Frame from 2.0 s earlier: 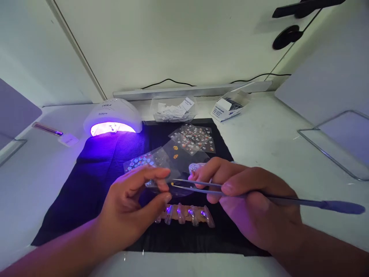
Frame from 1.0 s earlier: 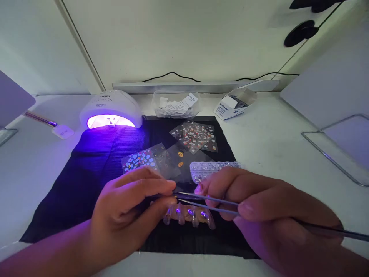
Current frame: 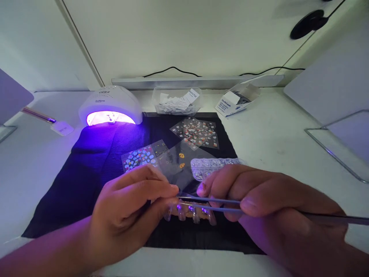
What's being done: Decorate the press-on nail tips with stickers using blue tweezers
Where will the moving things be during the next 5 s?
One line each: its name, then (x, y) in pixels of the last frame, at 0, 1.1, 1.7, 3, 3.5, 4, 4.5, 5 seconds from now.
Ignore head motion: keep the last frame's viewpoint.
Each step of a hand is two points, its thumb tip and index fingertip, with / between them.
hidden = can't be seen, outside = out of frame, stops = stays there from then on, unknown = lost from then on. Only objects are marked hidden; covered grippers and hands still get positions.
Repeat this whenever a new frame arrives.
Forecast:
blue tweezers: (277, 211) (282, 215) (269, 184) (221, 180) (208, 174) (196, 168) stops
clear sheet with sparse orange stickers: (179, 168) (179, 168) (173, 161) (160, 144) stops
tiny yellow nail sticker: hidden hidden (178, 191) (170, 208) (167, 211) stops
left hand: (171, 196)/(182, 195) (173, 196)/(183, 192) (171, 187)/(180, 181) (164, 217)/(173, 203) (169, 218)/(172, 207) (169, 217)/(167, 210) (169, 217)/(165, 209) (169, 215)/(163, 209)

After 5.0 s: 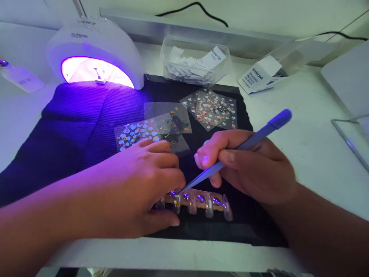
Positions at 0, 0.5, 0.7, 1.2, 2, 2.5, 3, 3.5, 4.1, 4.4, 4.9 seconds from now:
blue tweezers: (236, 153) (236, 152) (236, 152) (239, 151) (241, 152) (243, 153) (255, 147) (273, 142) (276, 141) (278, 141) (279, 140)
left hand: (178, 207)/(170, 199) (179, 209)/(171, 201) (178, 210)/(171, 200) (173, 208)/(172, 199) (177, 212)/(177, 210) (181, 208)/(181, 207) (180, 208)/(187, 207) (187, 213)/(186, 212) (186, 213)/(181, 215) (184, 214)/(178, 210) (183, 214)/(169, 209)
right hand: (208, 154)/(207, 163) (208, 154)/(205, 163) (207, 153)/(205, 163) (208, 155)/(208, 165) (209, 157)/(208, 165) (212, 157)/(212, 165) (228, 144)/(225, 154) (240, 140)/(239, 151) (240, 139)/(240, 149) (243, 137)/(241, 149) (244, 139)/(241, 148)

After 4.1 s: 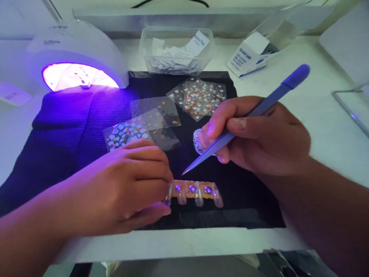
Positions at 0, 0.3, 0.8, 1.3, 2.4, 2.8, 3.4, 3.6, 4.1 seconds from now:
blue tweezers: (246, 121) (248, 120) (249, 120) (251, 119) (257, 121) (258, 127) (274, 109) (301, 124) hidden
clear sheet with sparse orange stickers: (156, 112) (156, 112) (156, 112) (156, 112) (156, 112) (163, 104) (173, 110) (194, 111) hidden
left hand: (172, 202)/(167, 204) (171, 203)/(166, 201) (171, 203)/(158, 200) (174, 211)/(170, 188) (138, 150)/(134, 112) (154, 128)/(149, 96) (155, 116)/(153, 102) (162, 120)/(161, 106) (172, 156)/(169, 88)
right hand: (215, 123)/(213, 133) (217, 121)/(214, 134) (219, 123)/(214, 132) (224, 120)/(217, 133) (252, 112)/(224, 132) (251, 112)/(229, 135) (273, 87)/(240, 112) unknown

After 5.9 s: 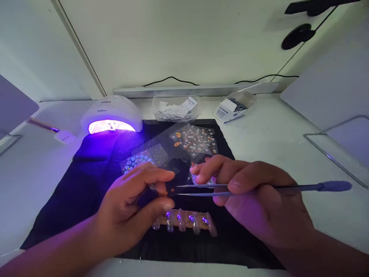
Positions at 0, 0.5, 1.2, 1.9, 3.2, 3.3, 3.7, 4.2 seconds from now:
blue tweezers: (264, 189) (260, 202) (249, 201) (247, 202) (241, 182) (239, 183) (220, 184) (212, 182)
clear sheet with sparse orange stickers: (167, 155) (168, 162) (169, 166) (168, 167) (161, 159) (160, 158) (151, 154) (151, 158)
tiny red-orange nail sticker: (173, 189) hidden hidden hidden (172, 194) (171, 195) (172, 213) (170, 209)
left hand: (169, 199)/(178, 177) (166, 192)/(174, 185) (169, 194)/(175, 190) (168, 195)/(174, 191) (165, 188)/(167, 174) (161, 184)/(162, 170) (155, 174)/(151, 159) (161, 219)/(164, 202)
right hand: (262, 183)/(236, 192) (261, 205)/(222, 205) (259, 204)/(223, 206) (262, 203)/(223, 210) (238, 171)/(221, 180) (238, 173)/(218, 181) (211, 187)/(198, 195) (202, 186)/(192, 196)

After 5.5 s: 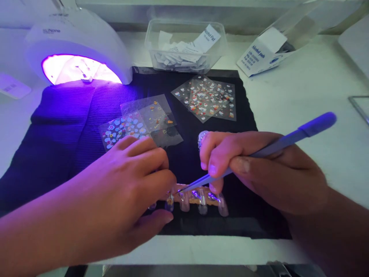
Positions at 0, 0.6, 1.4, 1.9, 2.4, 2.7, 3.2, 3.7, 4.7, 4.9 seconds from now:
blue tweezers: (255, 155) (256, 156) (262, 157) (269, 158) (267, 157) (265, 156) (264, 156) (264, 155) (269, 157) (268, 157)
right hand: (225, 158)/(213, 176) (226, 159)/(213, 178) (225, 162)/(214, 178) (229, 163)/(215, 182) (232, 164)/(215, 180) (230, 161)/(214, 180) (234, 163)/(219, 182) (232, 162)/(214, 180) (222, 161)/(215, 179) (221, 162)/(212, 177)

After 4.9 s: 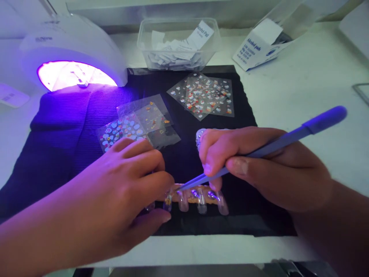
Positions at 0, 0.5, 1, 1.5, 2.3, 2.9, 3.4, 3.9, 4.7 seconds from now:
blue tweezers: (262, 152) (315, 113) (335, 106) (333, 108) (332, 107) (336, 108) (335, 106) hidden hidden
left hand: (170, 201)/(156, 205) (162, 190)/(171, 206) (165, 190)/(180, 199) (167, 192)/(178, 205) (168, 191)/(175, 199) (164, 188)/(173, 203) (163, 191)/(175, 208) (164, 191)/(179, 206) (166, 195)/(181, 210)
right hand: (216, 160)/(207, 175) (277, 94)/(270, 127) (279, 106)/(280, 128) (278, 103)/(282, 127) (266, 103)/(282, 123) (273, 104)/(283, 126) (269, 105)/(281, 125) (279, 106)/(280, 126) (291, 103)/(284, 127)

